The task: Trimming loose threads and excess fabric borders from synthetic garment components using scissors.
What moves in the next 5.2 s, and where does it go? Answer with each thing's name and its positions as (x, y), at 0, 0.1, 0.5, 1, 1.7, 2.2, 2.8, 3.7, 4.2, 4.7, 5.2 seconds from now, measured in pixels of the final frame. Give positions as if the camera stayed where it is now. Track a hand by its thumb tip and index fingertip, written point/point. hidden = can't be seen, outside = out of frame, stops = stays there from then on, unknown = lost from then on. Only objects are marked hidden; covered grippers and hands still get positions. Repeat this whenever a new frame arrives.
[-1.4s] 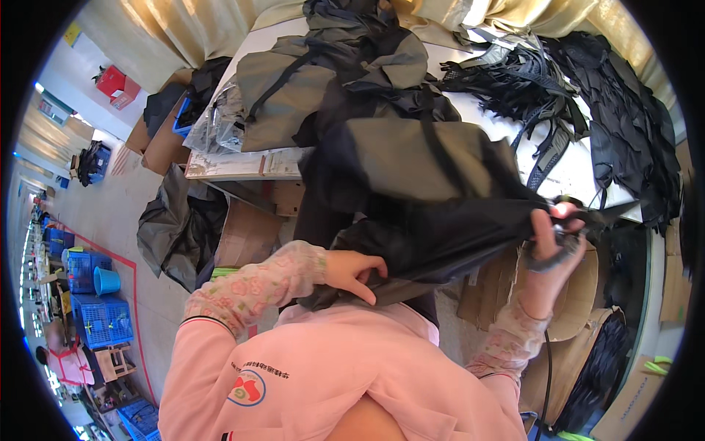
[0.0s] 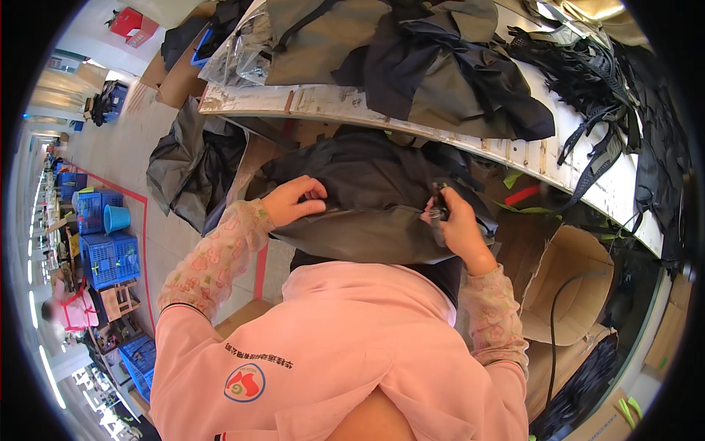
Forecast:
black-handled metal scissors: (438, 198) (456, 199) (472, 208) (484, 207) (469, 202) (379, 202) (384, 203) (386, 210) (388, 209) (426, 195) (416, 193)
olive and black fabric bag panel: (363, 207) (364, 208) (370, 213) (368, 212) (372, 219) (340, 226) (342, 227) (343, 229) (344, 229) (355, 220) (355, 222)
left hand: (321, 215)/(322, 196) (312, 213)/(314, 195) (305, 217)/(304, 202) (311, 215)/(307, 206) (321, 223)/(325, 209) (331, 214)/(335, 197) (331, 217)/(336, 203) (337, 222)/(345, 211) (338, 223)/(346, 209) (336, 197)/(334, 192) (334, 219)/(340, 203)
right hand: (427, 215)/(438, 206) (438, 221)/(449, 211) (460, 231)/(468, 225) (472, 232)/(481, 226) (459, 222)/(476, 212) (395, 224)/(414, 196) (397, 229)/(419, 203) (403, 236)/(421, 211) (409, 232)/(421, 209) (417, 226)/(427, 212) (412, 221)/(420, 204)

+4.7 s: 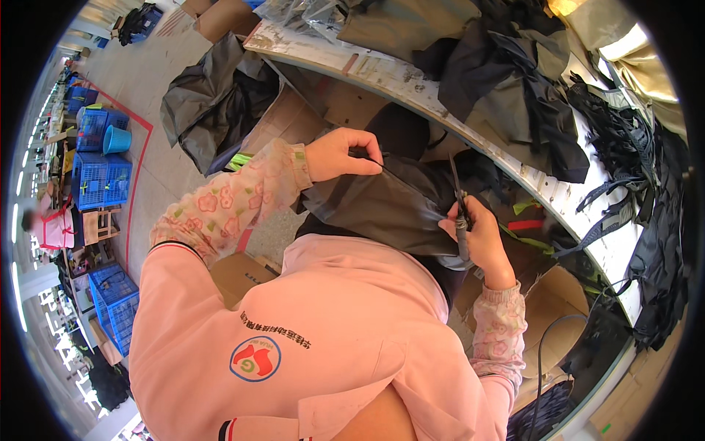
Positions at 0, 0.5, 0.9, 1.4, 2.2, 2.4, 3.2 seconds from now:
black-handled metal scissors: (460, 201) (451, 196) (431, 200) (425, 200) (420, 201) stops
left hand: (378, 175)/(377, 169) (368, 197)/(378, 182) (365, 192)/(376, 181) (363, 191)/(375, 180) (364, 194)/(377, 183) stops
right hand: (443, 227)/(456, 217) (439, 221)/(451, 207) (435, 234)/(457, 202) (431, 236)/(451, 206) (422, 236)/(447, 210) stops

